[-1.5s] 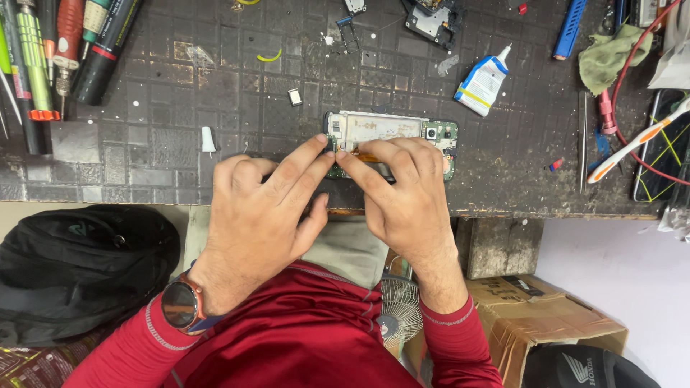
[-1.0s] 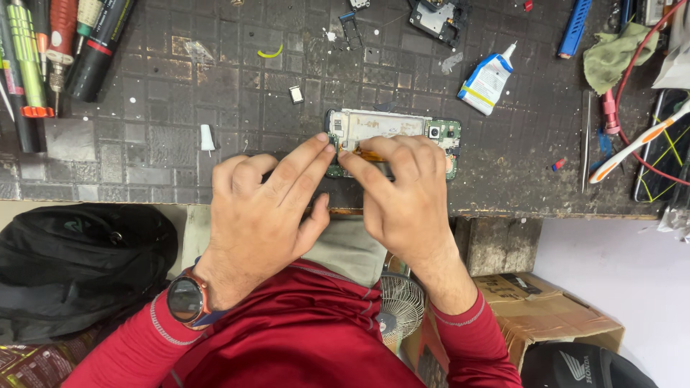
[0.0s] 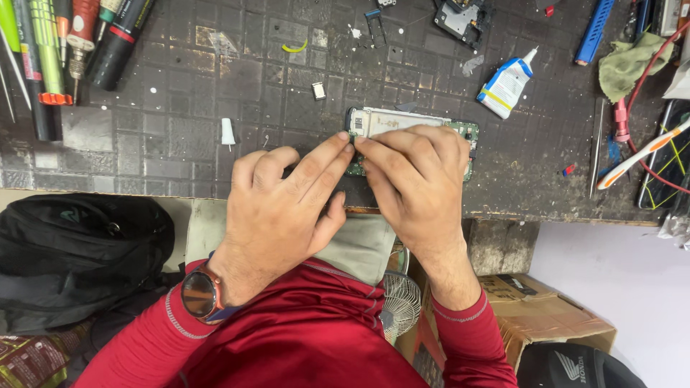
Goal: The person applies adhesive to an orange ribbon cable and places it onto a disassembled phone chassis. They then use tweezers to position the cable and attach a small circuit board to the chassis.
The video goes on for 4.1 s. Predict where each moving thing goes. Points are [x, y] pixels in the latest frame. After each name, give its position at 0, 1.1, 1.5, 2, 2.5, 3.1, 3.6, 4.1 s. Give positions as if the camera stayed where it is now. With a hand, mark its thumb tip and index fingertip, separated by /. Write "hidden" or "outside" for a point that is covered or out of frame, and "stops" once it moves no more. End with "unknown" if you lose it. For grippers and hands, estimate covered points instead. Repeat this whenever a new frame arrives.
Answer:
left hand: [337, 193]/[347, 148] [335, 195]/[345, 156] [336, 196]/[346, 147] [335, 195]/[346, 146] [335, 192]/[346, 143] [335, 207]/[336, 156] [333, 204]/[343, 156] [333, 196]/[331, 156]
right hand: [367, 163]/[363, 141] [366, 149]/[372, 137] [358, 143]/[372, 135] [359, 139]/[374, 134] [360, 140]/[377, 136] [360, 139]/[376, 138] [358, 141]/[374, 141] [364, 139]/[378, 141]

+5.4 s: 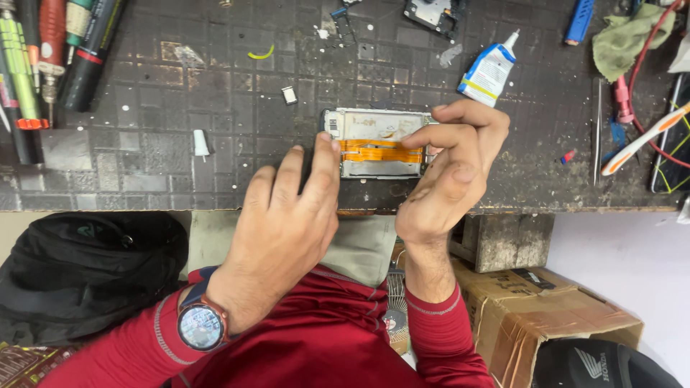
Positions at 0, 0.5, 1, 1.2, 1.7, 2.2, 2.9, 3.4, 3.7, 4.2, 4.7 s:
orange ribbon cable: [377, 145] [380, 148] [375, 152] [372, 153] [372, 144] [373, 144] [374, 147] [376, 146] [363, 145] stops
left hand: [327, 197]/[326, 143] [337, 213]/[333, 160] [325, 221]/[330, 169] [308, 214]/[323, 165] [310, 209]/[323, 156] [316, 207]/[329, 154] [323, 210]/[337, 154] [333, 201]/[349, 144] [337, 198]/[348, 146] [338, 194]/[346, 148] [334, 199]/[348, 153]
right hand: [475, 166]/[412, 144] [512, 168]/[438, 149] [525, 179]/[451, 163] [543, 209]/[473, 188] [509, 152]/[475, 141] [383, 183]/[414, 137] [393, 187]/[412, 148] [376, 151]/[382, 128] [370, 140]/[376, 134] [371, 134]/[374, 124] [370, 128]/[372, 119]

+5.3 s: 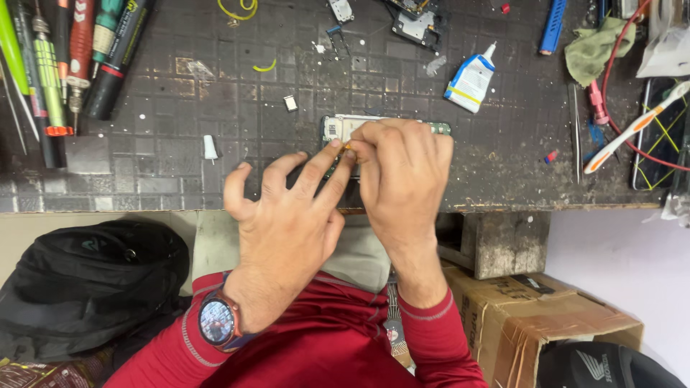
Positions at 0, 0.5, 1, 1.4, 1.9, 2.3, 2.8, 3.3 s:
orange ribbon cable: [347, 147] [370, 155] [367, 155] [365, 155] [361, 155] [377, 153] stops
blue-handled tool: [553, 25] [553, 25] [553, 25] [553, 25] [553, 25] [554, 18] [625, 31] [472, 161]
left hand: [332, 204]/[343, 155] [333, 204]/[344, 159] [341, 211]/[341, 165] [337, 215]/[338, 161] [332, 210]/[341, 158] [339, 184]/[330, 145] [340, 155]/[338, 143] [327, 162]/[324, 149]
right hand: [357, 140]/[361, 137] [347, 147]/[355, 145] [344, 154]/[351, 149] [344, 152]/[348, 144] [349, 165]/[363, 154] [558, 41]/[590, 16] [611, 56]/[626, 54] [472, 207]/[461, 186]

